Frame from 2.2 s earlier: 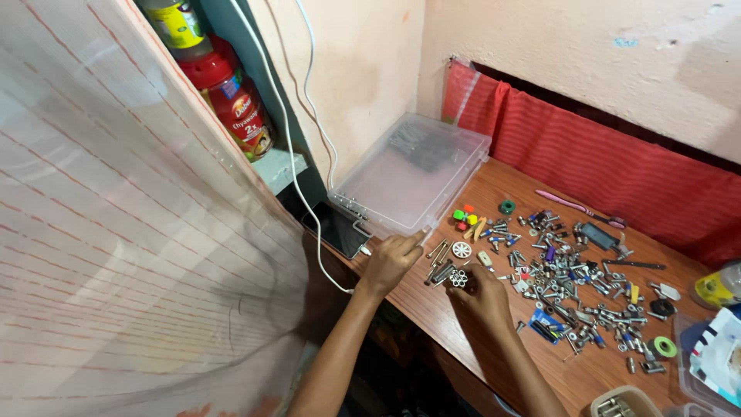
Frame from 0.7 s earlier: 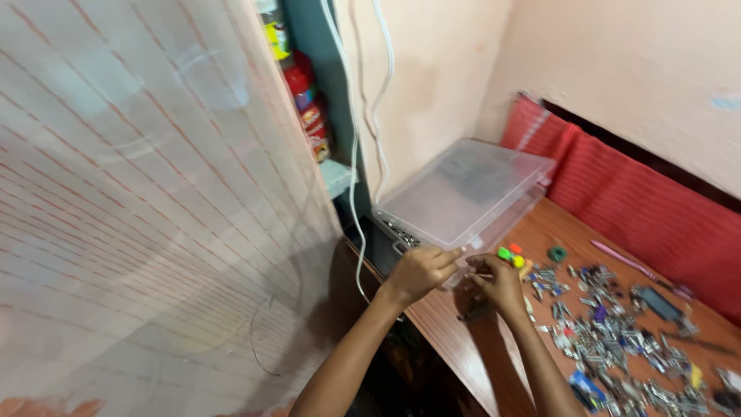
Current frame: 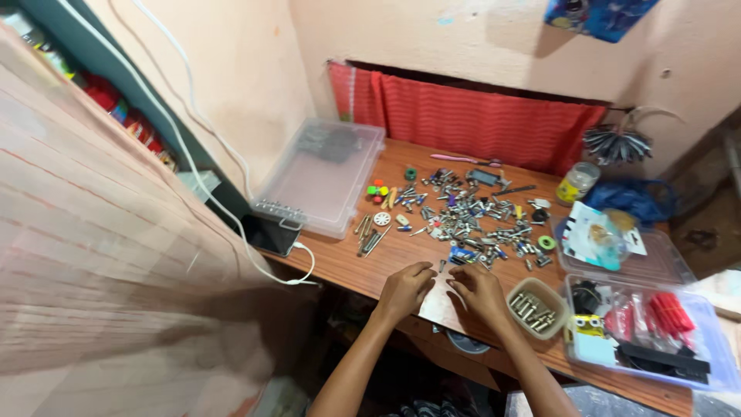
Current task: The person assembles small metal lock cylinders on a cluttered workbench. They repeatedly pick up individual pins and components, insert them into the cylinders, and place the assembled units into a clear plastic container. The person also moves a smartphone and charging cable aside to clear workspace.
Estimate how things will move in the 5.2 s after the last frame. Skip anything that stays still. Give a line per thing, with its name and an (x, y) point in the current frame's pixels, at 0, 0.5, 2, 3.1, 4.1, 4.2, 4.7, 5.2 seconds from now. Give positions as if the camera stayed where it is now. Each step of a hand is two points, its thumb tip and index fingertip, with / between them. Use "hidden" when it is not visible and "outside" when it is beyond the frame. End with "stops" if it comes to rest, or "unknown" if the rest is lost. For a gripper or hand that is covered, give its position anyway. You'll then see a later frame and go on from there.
left hand: (432, 281)/(434, 275) (439, 224)/(438, 218) (414, 239)/(416, 234) (417, 258)/(411, 250) (437, 184)/(436, 181) (438, 181)/(438, 178) (446, 180)/(442, 175) (414, 224)/(414, 216)
right hand: (452, 283)/(453, 272) (490, 250)/(490, 239) (477, 196)/(466, 187) (420, 257)/(424, 244) (474, 181)/(473, 174) (475, 178)/(472, 169) (460, 186)/(454, 179) (450, 197)/(447, 195)

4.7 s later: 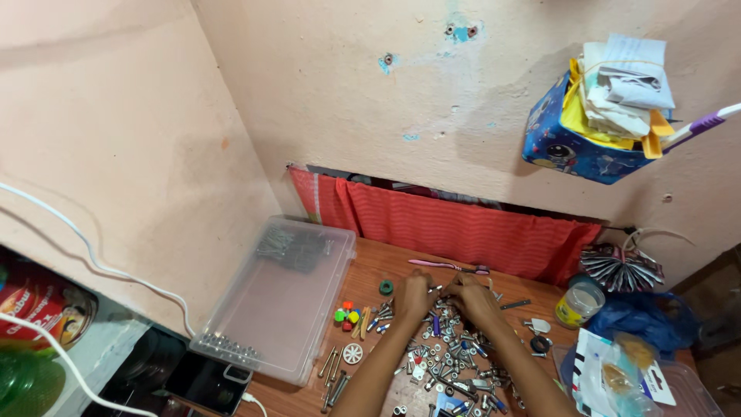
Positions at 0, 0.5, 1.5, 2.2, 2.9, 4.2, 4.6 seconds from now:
left hand: (435, 292)/(430, 286) (397, 365)/(397, 351) (386, 415)/(388, 401) (394, 364)/(399, 354) (455, 301)/(454, 295) (377, 405)/(369, 395) (386, 409)/(379, 398)
right hand: (451, 302)/(445, 293) (440, 325)/(437, 317) (405, 413)/(408, 390) (458, 349)/(456, 335) (519, 310)/(514, 300) (445, 397)/(442, 388) (410, 414)/(411, 406)

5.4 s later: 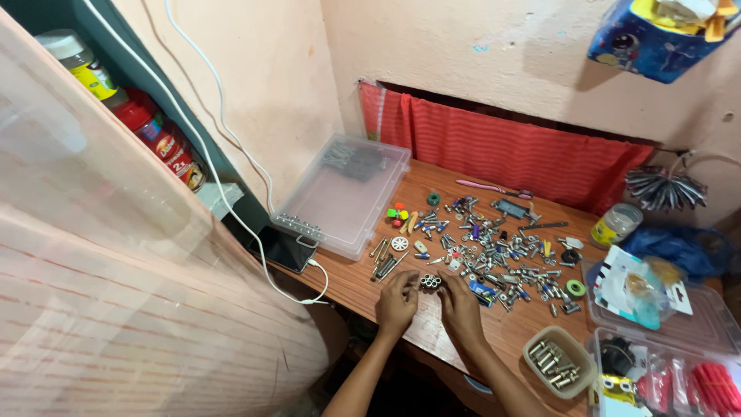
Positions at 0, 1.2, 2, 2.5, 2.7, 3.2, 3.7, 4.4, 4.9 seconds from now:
left hand: (413, 290)/(416, 273) (490, 323)/(492, 316) (495, 310)/(501, 297) (498, 306)/(502, 287) (500, 300)/(504, 281) (466, 261)/(470, 244) (410, 230)/(412, 219) (438, 236)/(433, 220) (417, 257)/(415, 245)
right hand: (440, 287)/(439, 270) (546, 309)/(541, 299) (547, 313)/(563, 296) (534, 289)/(531, 268) (527, 290)/(525, 263) (475, 219)/(473, 204) (456, 211)/(453, 196) (455, 220)/(452, 215) (443, 270)/(438, 265)

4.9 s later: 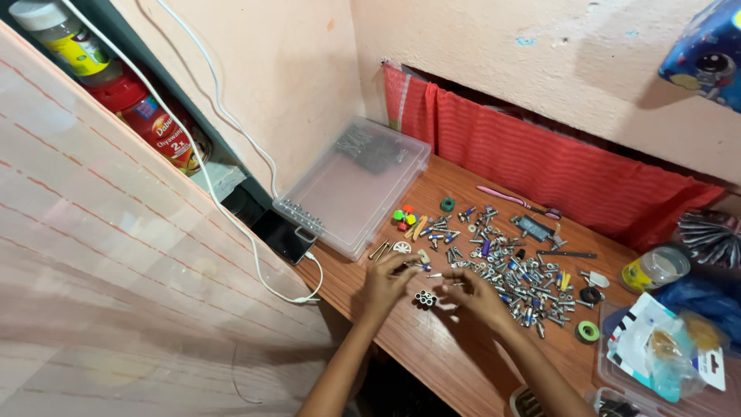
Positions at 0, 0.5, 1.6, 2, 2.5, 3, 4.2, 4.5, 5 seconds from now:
left hand: (419, 270)/(419, 257) (406, 306)/(405, 282) (426, 310)/(419, 281) (425, 308)/(423, 286) (425, 308)/(424, 283) (424, 308)/(425, 283) (417, 301)/(421, 285) stops
right hand: (446, 287)/(442, 278) (438, 327)/(447, 298) (429, 318)/(441, 294) (429, 314)/(437, 290) (429, 312)/(437, 287) (429, 309)/(435, 285) (423, 312)/(429, 287) stops

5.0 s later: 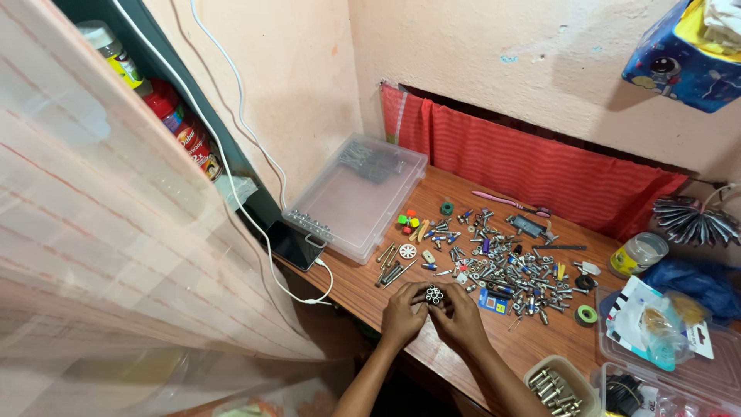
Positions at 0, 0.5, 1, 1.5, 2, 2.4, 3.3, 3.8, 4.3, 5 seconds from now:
left hand: (425, 303)/(428, 284) (424, 300)/(428, 281) (426, 301)/(428, 282) (428, 303)/(429, 283) (427, 303)/(428, 283) (426, 303)/(427, 285) (430, 297)/(428, 280) (571, 352)/(577, 335) (662, 337)/(677, 331) (639, 321)/(657, 298)
right hand: (431, 308)/(435, 285) (434, 308)/(435, 281) (435, 305)/(438, 282) (436, 305)/(438, 281) (435, 305)/(438, 281) (434, 306)/(437, 281) (456, 307)/(471, 280) (619, 344)/(627, 325) outside (669, 332)/(664, 324)

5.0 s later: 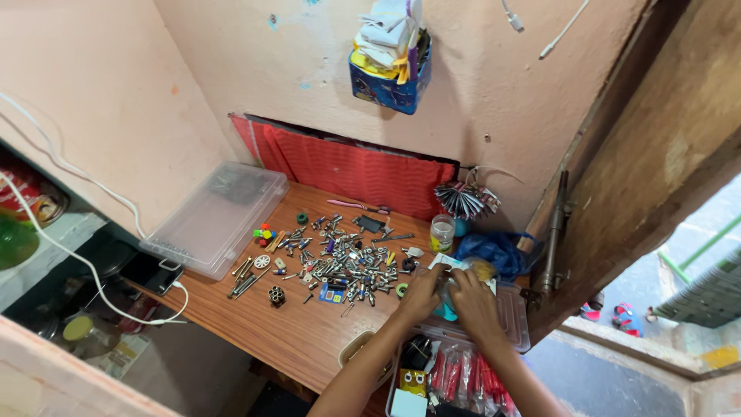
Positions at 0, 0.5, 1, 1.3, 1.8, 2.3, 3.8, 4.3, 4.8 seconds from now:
thin rubber band: hidden hidden (454, 276) (440, 289) (387, 298) (305, 289) (275, 292) hidden hidden
left hand: (435, 289)/(446, 267) (444, 289)/(450, 273) (438, 275)/(442, 268) (436, 294)/(436, 284) (378, 321)/(373, 307) (301, 306)/(295, 296) (254, 301)/(257, 299) (257, 300)/(259, 295) (262, 300)/(261, 295)
right hand: (455, 294)/(453, 289) (459, 297)/(455, 290) (468, 284)/(467, 281) (449, 284)/(446, 282) (410, 269)/(407, 263) (311, 305)/(311, 250) (293, 295)/(287, 278) (293, 294)/(290, 275) (289, 296)/(289, 282)

